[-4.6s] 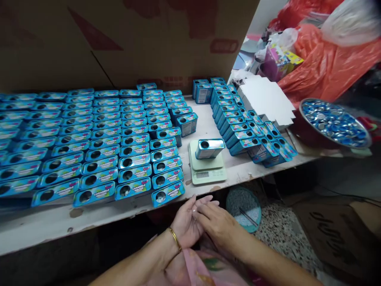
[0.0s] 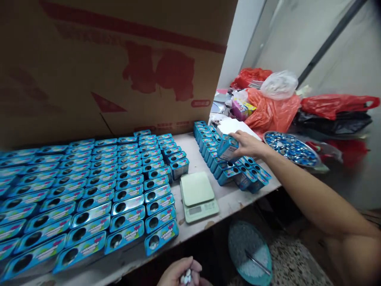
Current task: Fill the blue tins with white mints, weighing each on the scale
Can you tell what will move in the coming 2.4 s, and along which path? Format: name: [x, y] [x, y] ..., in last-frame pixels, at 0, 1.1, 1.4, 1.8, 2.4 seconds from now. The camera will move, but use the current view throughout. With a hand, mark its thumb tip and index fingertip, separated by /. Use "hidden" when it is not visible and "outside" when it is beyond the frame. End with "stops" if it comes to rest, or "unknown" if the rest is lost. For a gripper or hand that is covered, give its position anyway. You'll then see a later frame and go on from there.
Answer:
blue mint tin: [226, 149] [201, 187] stops
blue mint tin: [231, 144] [232, 154] stops
right hand: [223, 156]/[219, 138] [189, 230]/[180, 218] outside/[167, 283] [184, 275]/[176, 269] [189, 188]/[184, 188]

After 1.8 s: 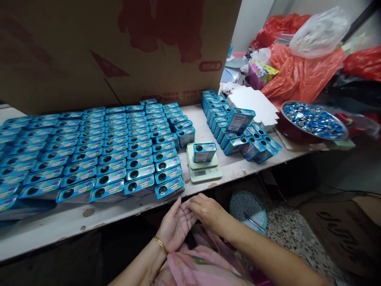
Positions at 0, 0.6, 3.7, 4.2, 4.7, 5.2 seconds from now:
handful of white mints: hidden hidden [113, 254] [186, 224] [196, 205] [193, 212]
left hand: [174, 201]/[186, 200] [172, 203]/[186, 202] [105, 236]/[104, 235] [179, 210]/[188, 203] [187, 195]/[193, 194] [184, 202]/[192, 201]
right hand: [185, 216]/[178, 211] [190, 150]/[186, 149] [146, 285]/[141, 270] [184, 229]/[178, 225] [199, 178]/[195, 178] [194, 155]/[189, 154]

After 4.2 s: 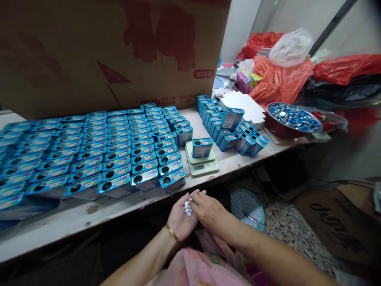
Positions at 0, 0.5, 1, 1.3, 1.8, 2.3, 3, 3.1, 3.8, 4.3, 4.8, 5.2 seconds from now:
handful of white mints: [188, 208] [196, 191] [194, 197] [194, 188] [193, 191] [187, 203] [193, 194] [194, 192] [194, 190] [193, 189] [194, 195] [194, 194]
left hand: [182, 196]/[190, 191] [188, 183]/[193, 182] [186, 189]/[192, 189] [187, 184]/[192, 181] [186, 187]/[188, 184] [179, 196]/[182, 194] [188, 186]/[190, 185] [189, 185]/[191, 184] [188, 183]/[194, 181] [186, 183]/[192, 179] [188, 184]/[194, 183] [188, 185]/[192, 184]
right hand: [187, 212]/[182, 209] [198, 165]/[195, 164] [193, 146]/[188, 145] [199, 165]/[193, 163] [196, 184]/[191, 183] [185, 193]/[182, 193] [193, 194]/[189, 191] [194, 192]/[190, 189] [193, 143]/[189, 141] [191, 150]/[185, 150] [194, 197]/[189, 195] [193, 195]/[190, 195]

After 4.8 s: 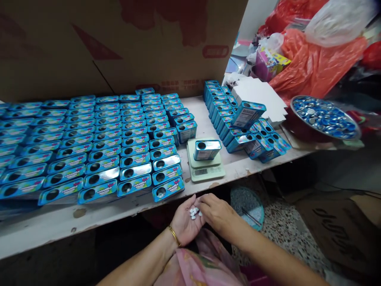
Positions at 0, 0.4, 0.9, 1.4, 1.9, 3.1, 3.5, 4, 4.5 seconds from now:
handful of white mints: [195, 212] [195, 211] [196, 208] [195, 216] [196, 211] [193, 209] [191, 207] [192, 214] [194, 222]
left hand: [188, 197]/[197, 196] [189, 198]/[193, 199] [189, 200]/[197, 195] [189, 204]/[199, 200] [188, 201]/[198, 197] [186, 199]/[195, 193] [184, 198]/[194, 193] [187, 208]/[194, 201] [194, 214]/[196, 207]
right hand: [195, 216]/[190, 212] [193, 213]/[190, 211] [200, 152]/[193, 149] [197, 223]/[195, 222] [204, 180]/[203, 180] [193, 219]/[190, 217] [203, 186]/[200, 187] [218, 172]/[214, 170] [224, 182]/[220, 179]

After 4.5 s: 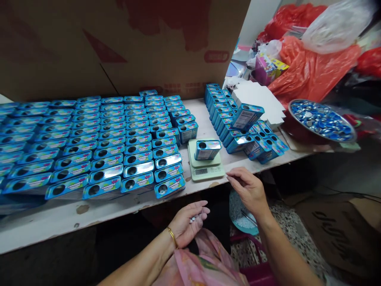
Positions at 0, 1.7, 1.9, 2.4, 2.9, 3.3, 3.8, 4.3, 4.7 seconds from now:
blue mint tin: [248, 117] [240, 113] [235, 118] [208, 149] stops
handful of white mints: [193, 219] hidden [176, 219] [179, 218] [184, 216] [187, 207] [197, 200] [196, 200] hidden
right hand: [223, 179]/[219, 177] [229, 114]/[231, 98] [223, 123]/[220, 110] [188, 186]/[182, 172] [181, 222]/[177, 218] [187, 205]/[181, 203] [196, 146]/[191, 144] [194, 188]/[185, 180] [195, 209]/[193, 208]

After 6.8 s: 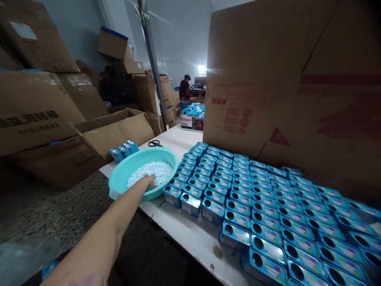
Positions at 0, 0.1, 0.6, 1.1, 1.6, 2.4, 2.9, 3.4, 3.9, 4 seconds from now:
handful of white mints: hidden hidden [141, 172] outside outside outside outside outside outside outside
left hand: [152, 178]/[150, 177] [154, 178]/[153, 178] [131, 163]/[135, 164] outside outside outside outside outside outside outside

